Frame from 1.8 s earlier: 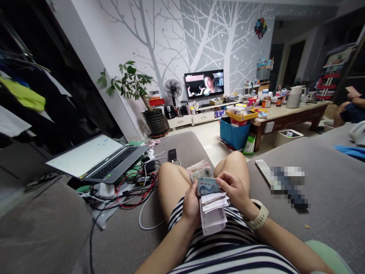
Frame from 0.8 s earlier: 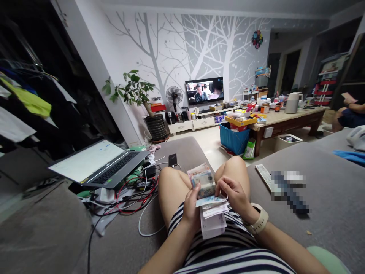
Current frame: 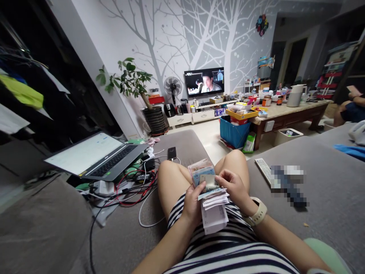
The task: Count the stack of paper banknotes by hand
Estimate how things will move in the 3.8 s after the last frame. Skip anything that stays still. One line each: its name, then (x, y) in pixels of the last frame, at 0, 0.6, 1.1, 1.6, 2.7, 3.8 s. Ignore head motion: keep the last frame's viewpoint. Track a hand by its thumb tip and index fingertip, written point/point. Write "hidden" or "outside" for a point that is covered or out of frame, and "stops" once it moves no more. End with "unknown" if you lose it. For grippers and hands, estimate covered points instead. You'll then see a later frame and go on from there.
stack of paper banknotes: (210, 196) (208, 196) (203, 200) (201, 205) (213, 196) (214, 195)
left hand: (207, 182)/(208, 176) (201, 179)/(208, 176) (197, 187)/(202, 182) (195, 194)/(202, 191) unknown
right hand: (216, 177)/(220, 183) (215, 180)/(217, 185) (204, 189)/(205, 193) (203, 191)/(205, 194) (222, 176)/(222, 187) (219, 177)/(223, 184)

